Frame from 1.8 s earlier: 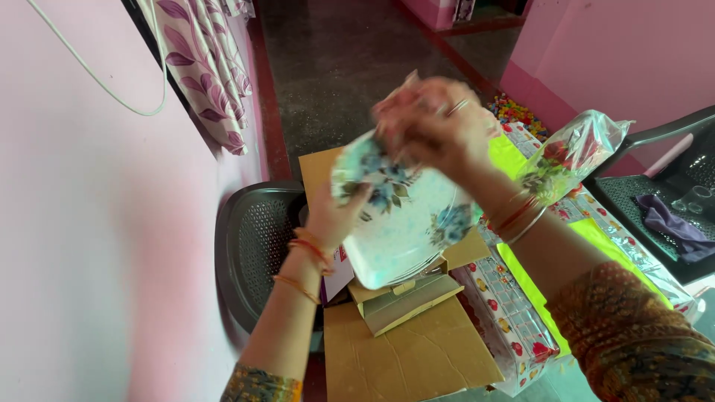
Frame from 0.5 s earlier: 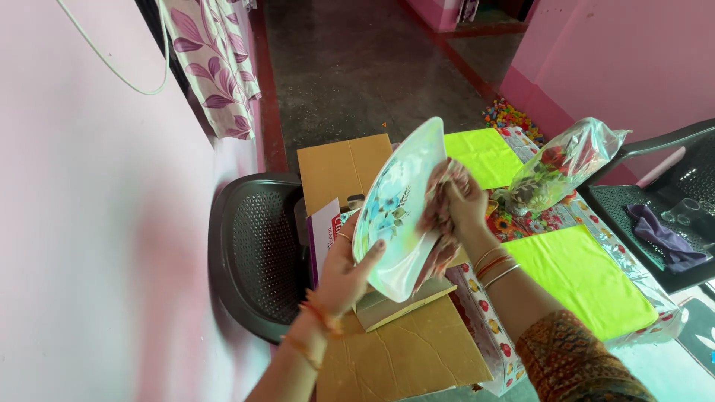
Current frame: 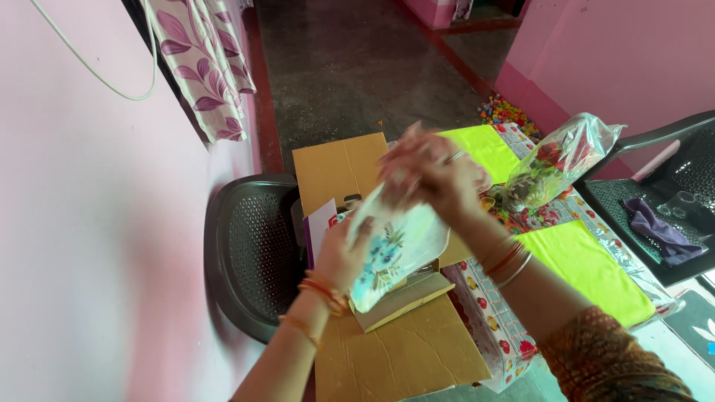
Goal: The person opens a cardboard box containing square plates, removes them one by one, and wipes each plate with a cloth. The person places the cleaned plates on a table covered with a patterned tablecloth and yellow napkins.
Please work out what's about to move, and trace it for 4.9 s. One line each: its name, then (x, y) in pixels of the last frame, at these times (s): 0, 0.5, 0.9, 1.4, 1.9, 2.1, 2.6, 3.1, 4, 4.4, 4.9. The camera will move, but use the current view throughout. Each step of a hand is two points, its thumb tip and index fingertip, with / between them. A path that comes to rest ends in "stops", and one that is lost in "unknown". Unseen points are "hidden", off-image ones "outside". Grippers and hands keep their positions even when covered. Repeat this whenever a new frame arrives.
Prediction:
square white plate with blue flowers: (397, 243) (404, 260) (400, 246) (395, 165) (340, 200) (324, 211) (393, 246) (491, 271) (631, 314) (617, 294) (615, 287)
pink patterned cloth: (419, 162) (412, 171) (433, 149) (406, 231) (378, 326) (393, 332) (395, 353) stops
left hand: (368, 222)/(370, 218) (374, 224)/(373, 212) (378, 225)/(381, 207) (368, 213)/(365, 191) (314, 217)/(314, 212) (286, 234)/(289, 229) (341, 239)/(345, 238) (442, 249)/(446, 251) (558, 288)/(562, 290) (553, 278)/(555, 281) (561, 275)/(561, 282)
right hand: (399, 184)/(390, 167) (390, 178)/(391, 163) (419, 157)/(420, 136) (413, 232)/(405, 225) (382, 271)/(377, 278) (398, 286)/(413, 276) (479, 251)/(445, 252) (585, 286)/(551, 284) outside/(682, 329) (698, 313)/(666, 313) (678, 302)/(660, 303)

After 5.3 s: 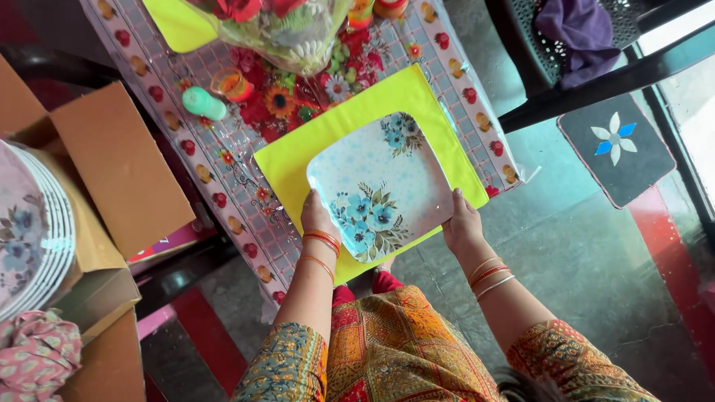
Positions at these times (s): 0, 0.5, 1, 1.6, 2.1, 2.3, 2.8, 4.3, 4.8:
pink patterned cloth: (36, 355) (36, 355) (36, 355) (36, 355) (36, 355) (36, 355) (36, 355) outside outside
left hand: (313, 191)/(318, 187) (311, 190)/(315, 180) (312, 215)/(325, 197) (313, 217)/(324, 199) (306, 217)/(321, 199) (312, 219)/(324, 201) (316, 213)/(319, 208) (17, 328)/(32, 318) outside
right hand: (460, 191)/(447, 189) (455, 183)/(445, 186) (443, 174)/(442, 168) (439, 173)/(438, 165) (437, 176)/(435, 166) (438, 179)/(438, 169) (425, 179)/(420, 172) outside outside

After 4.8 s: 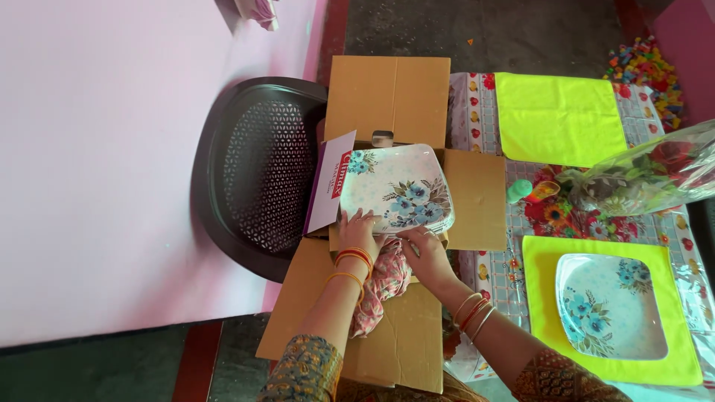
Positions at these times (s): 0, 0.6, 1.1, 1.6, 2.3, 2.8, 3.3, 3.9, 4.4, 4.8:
square white plate with blue flowers: (394, 188) (398, 183) (400, 190) (396, 215) (403, 182) (346, 158) (349, 153) (357, 152) (361, 143) (393, 165)
pink patterned cloth: (382, 285) (382, 285) (382, 285) (382, 285) (382, 285) (364, 285) (375, 241) (381, 153) (397, 141) (354, 144)
left hand: (379, 234)/(378, 219) (379, 226)/(382, 222) (371, 237)/(382, 229) (386, 262)/(389, 257) (304, 158)/(342, 161) (264, 147)/(293, 147) (269, 151)/(300, 147) (260, 154)/(304, 147) (270, 138)/(305, 128) (309, 145)/(337, 142)
right hand: (404, 243)/(400, 235) (392, 238)/(389, 224) (401, 240)/(391, 227) (414, 260)/(409, 249) (404, 245)/(402, 234) (370, 289)/(400, 259) (425, 187)/(417, 173) (390, 100)/(418, 54) (393, 104)/(428, 66) (344, 125)/(377, 69)

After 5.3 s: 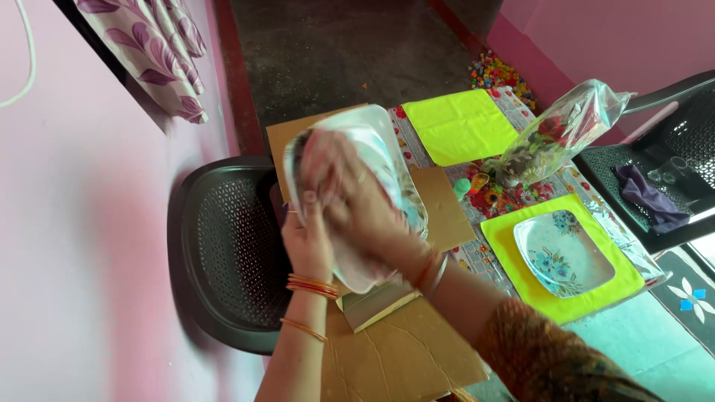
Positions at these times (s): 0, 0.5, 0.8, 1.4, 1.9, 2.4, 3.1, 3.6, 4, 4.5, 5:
square white plate with blue flowers: (355, 195) (361, 191) (372, 191) (359, 179) (321, 174) (338, 202) (362, 209) (355, 185) (312, 140) (320, 176) (321, 163)
pink patterned cloth: (333, 184) (319, 183) (316, 164) (330, 194) (380, 229) (367, 124) (381, 149) (393, 163) (362, 205) (403, 159) (395, 179)
left hand: (307, 199)/(323, 198) (291, 204)/(315, 200) (315, 195)/(331, 182) (274, 191)/(304, 170) (237, 182)/(274, 188) (273, 189)/(295, 187) (307, 200)/(333, 222) (318, 190)/(326, 173) (281, 202)/(287, 182) (255, 183)/(286, 179) (270, 212)/(286, 195)
right hand: (317, 197)/(335, 137) (309, 208)/(310, 155) (310, 192)/(306, 135) (315, 227)/(302, 183) (374, 271)/(344, 251) (374, 148)/(347, 106) (365, 153)/(379, 118) (388, 151)/(419, 123) (365, 183)/(369, 183) (389, 148)/(396, 128) (400, 161)/(409, 153)

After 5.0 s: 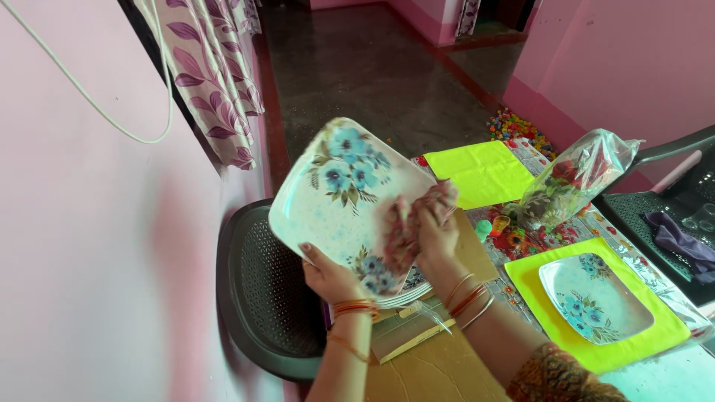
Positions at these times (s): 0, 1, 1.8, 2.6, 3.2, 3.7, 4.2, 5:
square white plate with blue flowers: (352, 207) (358, 228) (331, 183) (385, 211) (359, 227) (360, 234) (381, 225) (388, 244)
pink patterned cloth: (416, 223) (430, 220) (416, 258) (355, 229) (433, 234) (442, 248) (365, 221) (409, 138)
left hand: (307, 245)/(321, 233) (302, 239)/(307, 233) (281, 216)/(282, 208) (303, 219)/(329, 210) (274, 230)/(294, 224) (284, 239)/(313, 220) (325, 258)/(341, 258) (340, 237)/(367, 229)
right hand: (420, 208)/(429, 201) (433, 207)/(444, 202) (411, 268)/(416, 243) (346, 267)/(349, 220) (420, 218)/(424, 207) (475, 234)/(447, 219) (361, 248)/(372, 203) (401, 149)/(399, 142)

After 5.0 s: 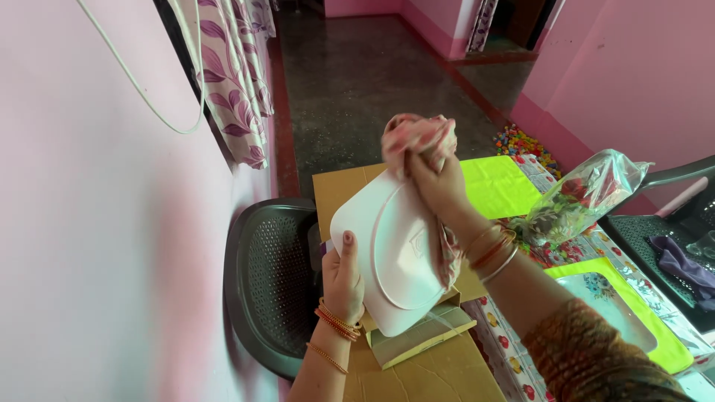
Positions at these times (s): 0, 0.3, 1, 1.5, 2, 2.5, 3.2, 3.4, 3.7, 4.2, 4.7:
square white plate with blue flowers: (393, 248) (390, 267) (401, 217) (398, 240) (385, 200) (413, 225) (410, 234) (401, 224) (391, 220) (393, 213) (394, 222)
pink patterned cloth: (418, 145) (392, 169) (461, 217) (374, 211) (443, 222) (470, 145) (416, 141) (455, 145) (448, 216) (433, 178) (418, 184)
left hand: (347, 239)/(373, 233) (359, 250)/(375, 238) (345, 263)/(361, 253) (361, 273)/(360, 247) (373, 255)/(371, 245) (365, 261)/(371, 240) (399, 281)/(396, 264) (394, 274)/(391, 261) (383, 267)/(383, 271) (357, 239)/(378, 247) (359, 237)/(370, 263)
right hand: (409, 156)/(407, 150) (384, 190)/(377, 174) (470, 177)/(473, 185) (384, 237)/(399, 184) (451, 189)/(429, 191) (456, 159)/(458, 141) (401, 169)/(411, 143) (442, 158)/(450, 149) (427, 226)/(439, 220) (413, 199)/(435, 174) (394, 215)/(399, 185)

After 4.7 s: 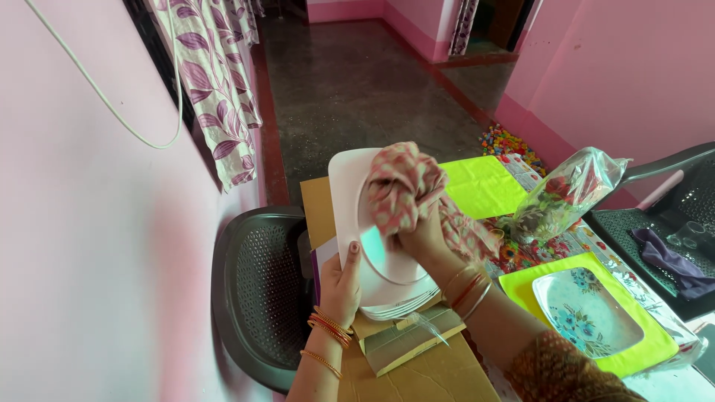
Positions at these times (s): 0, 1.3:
square white plate with blue flowers: (385, 229) (383, 199)
pink patterned cloth: (409, 190) (475, 203)
left hand: (351, 245)/(363, 270) (322, 234)/(330, 232)
right hand: (385, 222)/(390, 191) (457, 210)/(452, 200)

